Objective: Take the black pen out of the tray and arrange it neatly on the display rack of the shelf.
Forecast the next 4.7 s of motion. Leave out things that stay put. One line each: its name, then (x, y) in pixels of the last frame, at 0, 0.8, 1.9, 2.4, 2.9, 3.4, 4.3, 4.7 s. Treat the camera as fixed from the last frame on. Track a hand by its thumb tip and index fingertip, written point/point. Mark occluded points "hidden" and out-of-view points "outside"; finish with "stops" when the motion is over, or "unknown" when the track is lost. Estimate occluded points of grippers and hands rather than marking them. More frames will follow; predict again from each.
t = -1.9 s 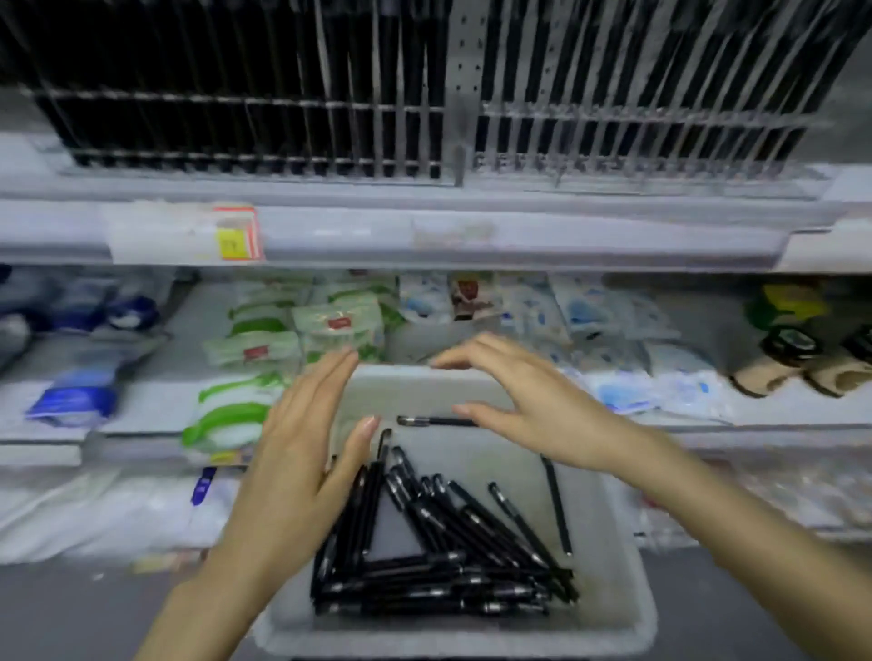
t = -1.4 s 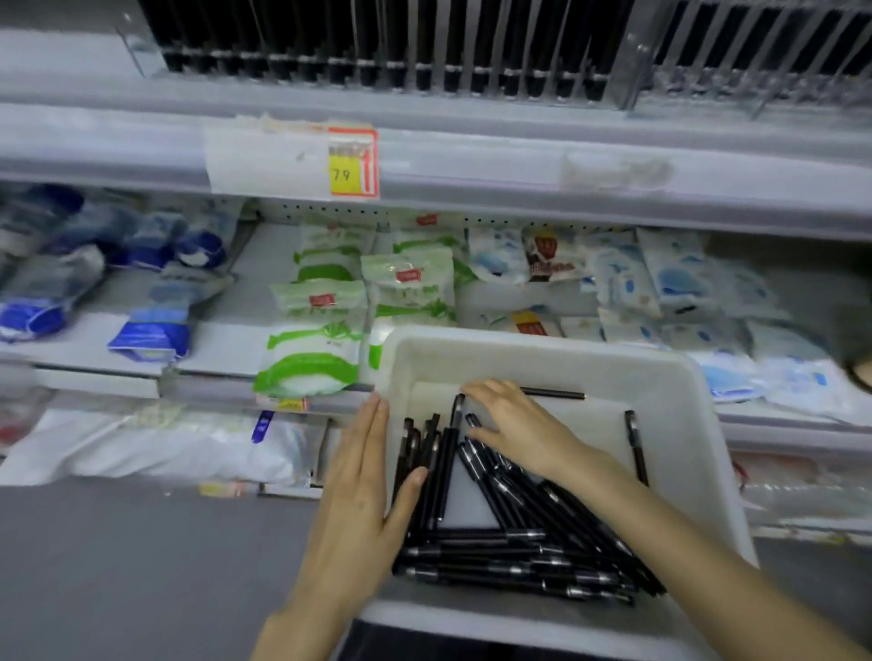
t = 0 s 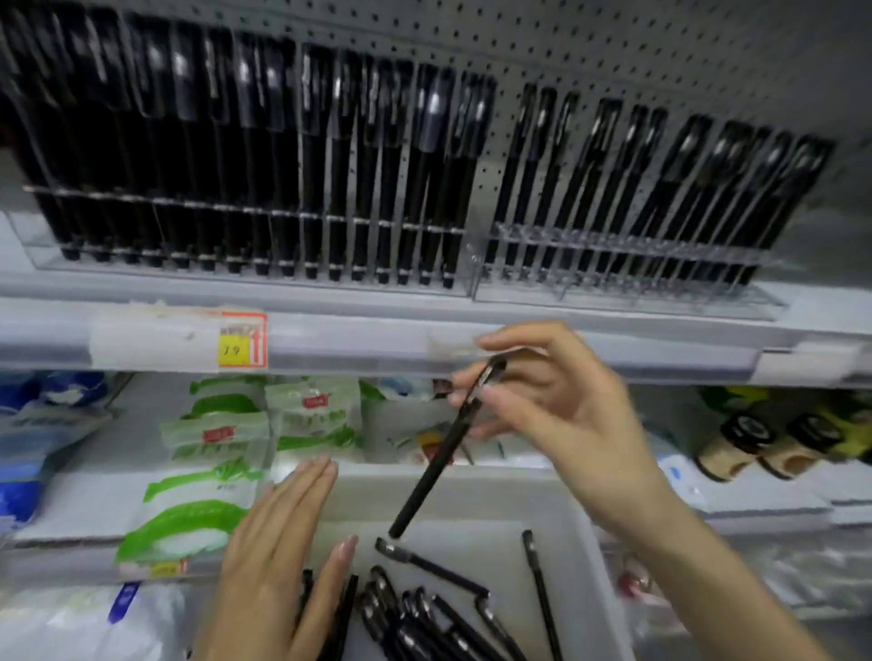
black capped pen: (447, 447) (572, 111) (528, 158) (528, 182) (523, 187) stops
black capped pen: (433, 568) (433, 568) (433, 568) (433, 568) (433, 568) (428, 555) (489, 495) (688, 72)
left hand: (351, 533)/(346, 464) (516, 293)/(506, 235) (510, 306)/(501, 236) (511, 307)/(500, 236) (436, 393)/(411, 316) (313, 634)/(271, 554) (391, 499)/(376, 407) (527, 304)/(511, 230)
right hand: (481, 393)/(480, 356) (616, 39)/outside (532, 75)/(537, 34) (534, 102)/(528, 63) (510, 329)/(499, 284) (420, 553)/(418, 542) (469, 460)/(461, 391) (682, 58)/outside

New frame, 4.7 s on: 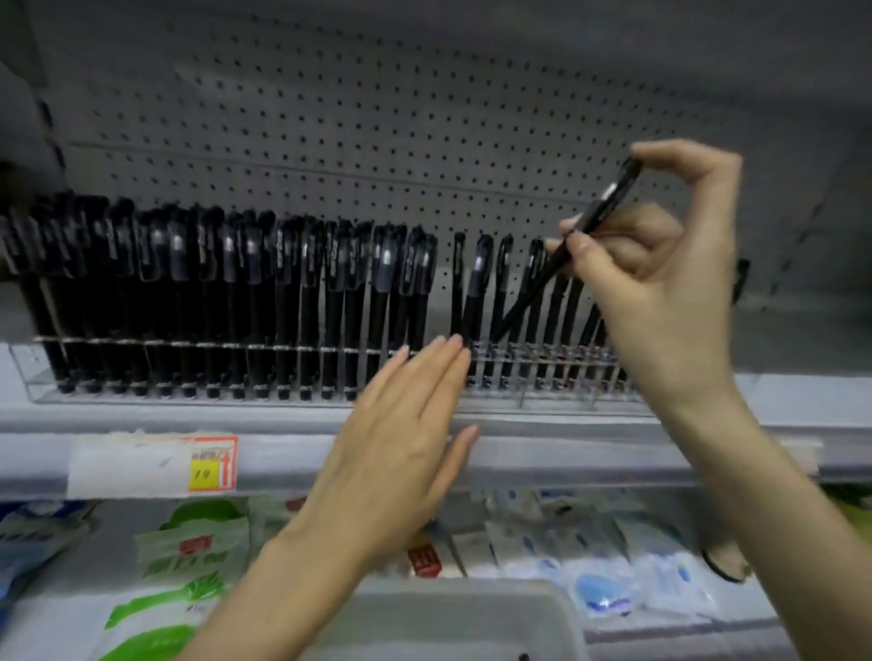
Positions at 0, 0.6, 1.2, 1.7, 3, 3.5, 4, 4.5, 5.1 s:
black capped pen: (565, 252) (493, 309) stops
black capped pen: hidden hidden hidden hidden outside outside (383, 647) (573, 307) (528, 287)
left hand: (475, 424)/(461, 353) (477, 417)/(461, 351) (369, 563)/(352, 465) outside outside outside outside/(314, 623) (477, 444)/(469, 396) (475, 419)/(455, 360)
right hand: (567, 235)/(635, 160) (489, 283)/(497, 240) (449, 426)/(450, 372) outside/(310, 656) outside outside outside/(368, 634) (601, 261)/(656, 204) (524, 250)/(551, 213)

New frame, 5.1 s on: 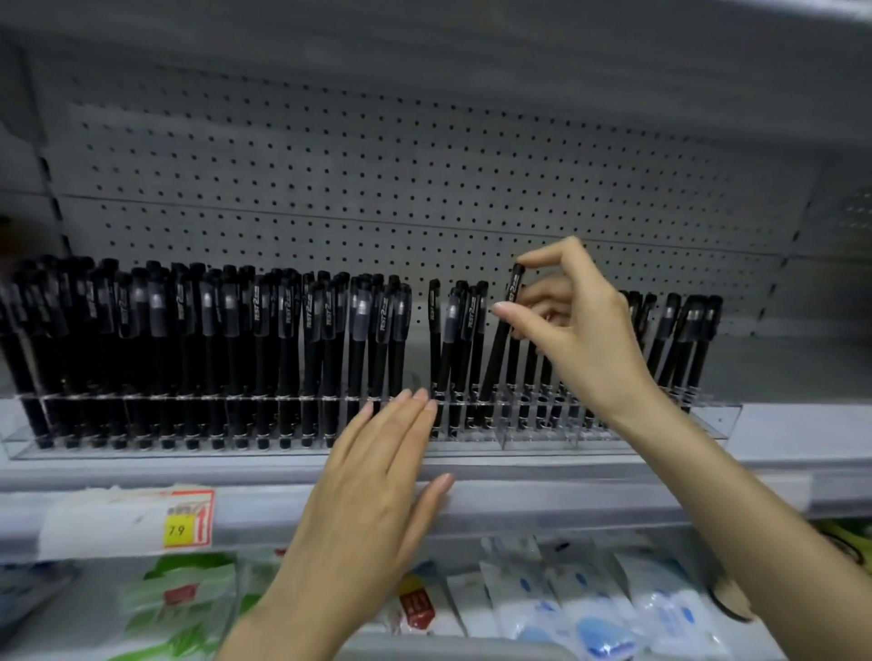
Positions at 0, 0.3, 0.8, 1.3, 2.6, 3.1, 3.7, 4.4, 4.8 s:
black capped pen: (501, 334) (512, 308) (480, 359) stops
black capped pen: hidden hidden hidden hidden outside outside (561, 318) (534, 315) (513, 343)
left hand: (451, 469)/(433, 407) (449, 470)/(432, 405) (447, 468)/(430, 401) (444, 484)/(434, 402) outside outside (464, 465)/(451, 405) (461, 472)/(449, 396) (461, 475)/(448, 399)
right hand: (494, 300)/(518, 265) (513, 267)/(548, 232) (476, 330)/(490, 288) (471, 355)/(483, 286) outside outside (572, 257)/(621, 264) (532, 252)/(568, 244) (496, 302)/(528, 268)

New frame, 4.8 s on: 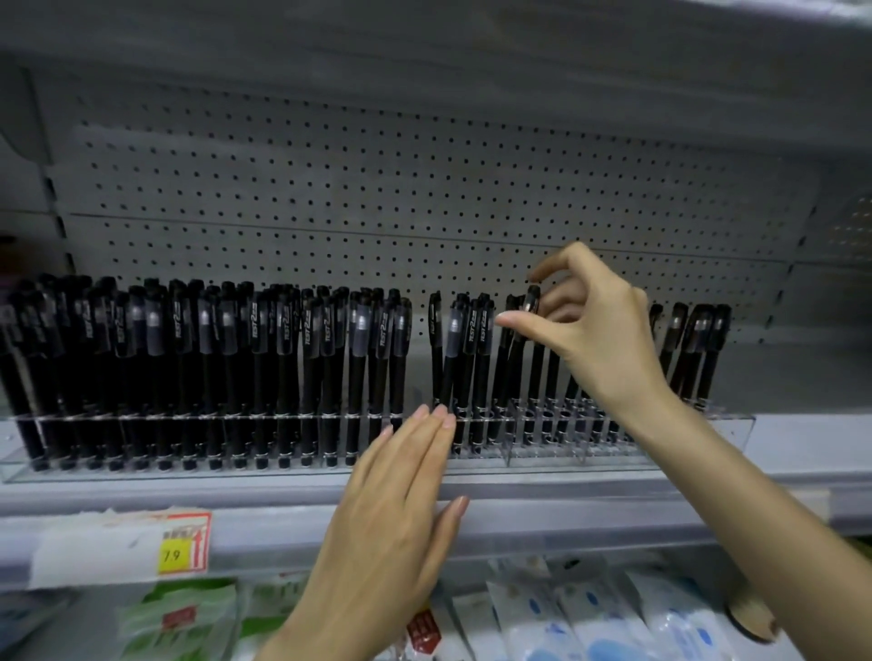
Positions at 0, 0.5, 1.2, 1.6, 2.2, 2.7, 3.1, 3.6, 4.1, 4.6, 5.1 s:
black capped pen: hidden hidden hidden hidden outside outside outside outside (605, 436) (579, 314) (543, 340)
left hand: (465, 493)/(450, 413) (462, 484)/(448, 412) outside/(316, 604) outside outside outside outside outside (502, 515)/(488, 437) (513, 483)/(501, 426) (515, 471)/(503, 423)
right hand: (497, 314)/(530, 279) (502, 335)/(518, 299) outside/(372, 640) outside outside outside outside outside (655, 382)/(652, 324) (603, 259)/(628, 236) (543, 293)/(565, 274)

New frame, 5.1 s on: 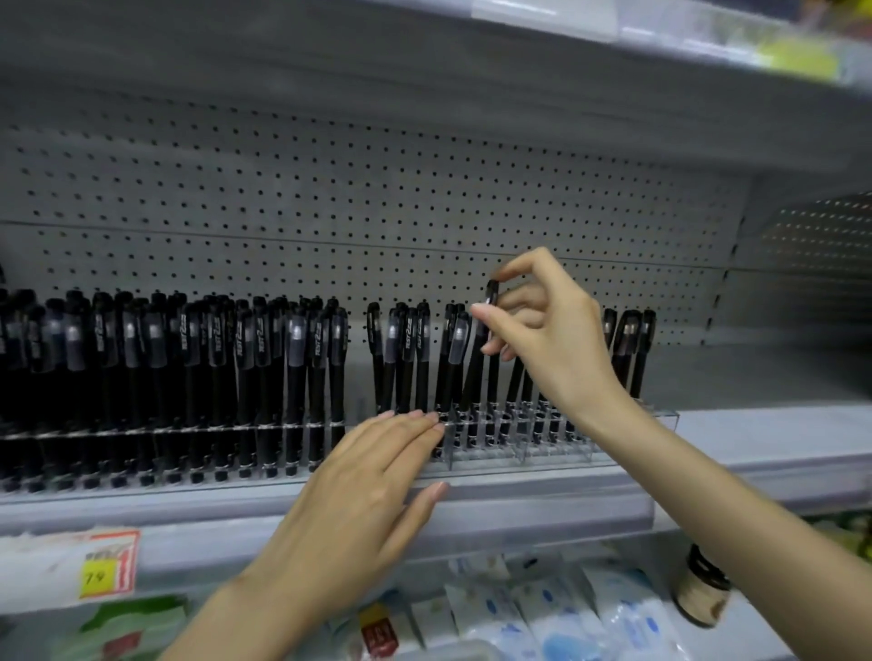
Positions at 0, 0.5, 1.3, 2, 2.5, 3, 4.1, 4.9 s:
black capped pen: (478, 348) (467, 375) (463, 385) stops
black capped pen: hidden hidden hidden outside outside outside outside (514, 369)
left hand: (448, 476)/(443, 430) (443, 478)/(438, 432) outside outside outside outside outside (406, 529)/(386, 440)
right hand: (474, 303)/(495, 285) (452, 331)/(467, 310) outside/(339, 648) outside outside outside outside (540, 329)/(550, 290)

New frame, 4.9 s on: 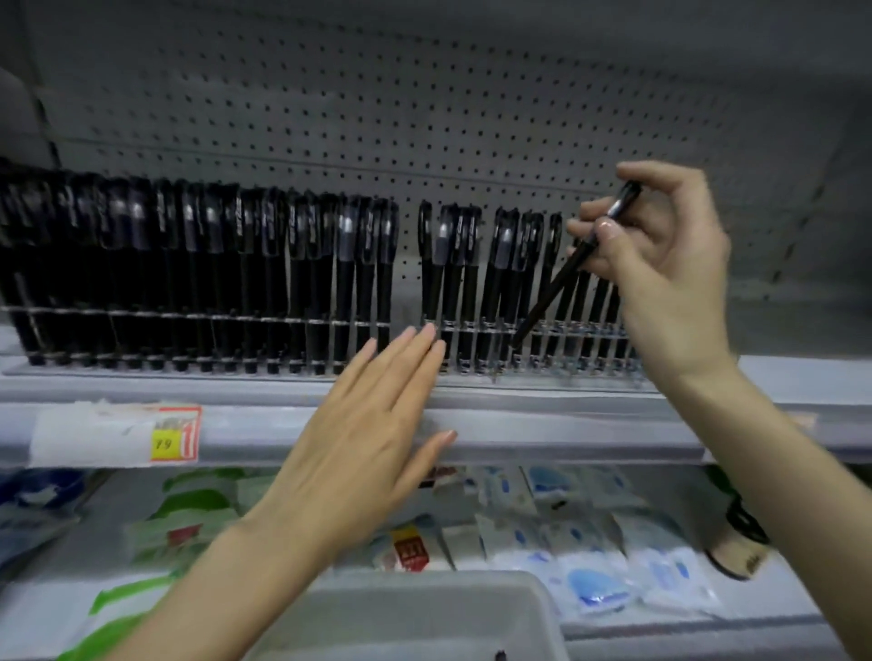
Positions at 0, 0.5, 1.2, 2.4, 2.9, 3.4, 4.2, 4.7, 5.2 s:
black capped pen: (575, 266) (580, 236) (546, 287) stops
black capped pen: hidden hidden hidden outside outside outside (604, 242) (586, 244) (579, 261)
left hand: (453, 422)/(434, 341) (443, 400)/(423, 329) (435, 416)/(423, 330) outside outside (232, 624)/(244, 517) (471, 399)/(449, 335) stops
right hand: (608, 221)/(626, 171) (602, 192)/(610, 151) (549, 247)/(553, 183) outside outside (385, 518)/(414, 473) (587, 197)/(634, 187) (561, 225)/(600, 192) (554, 271)/(571, 211)

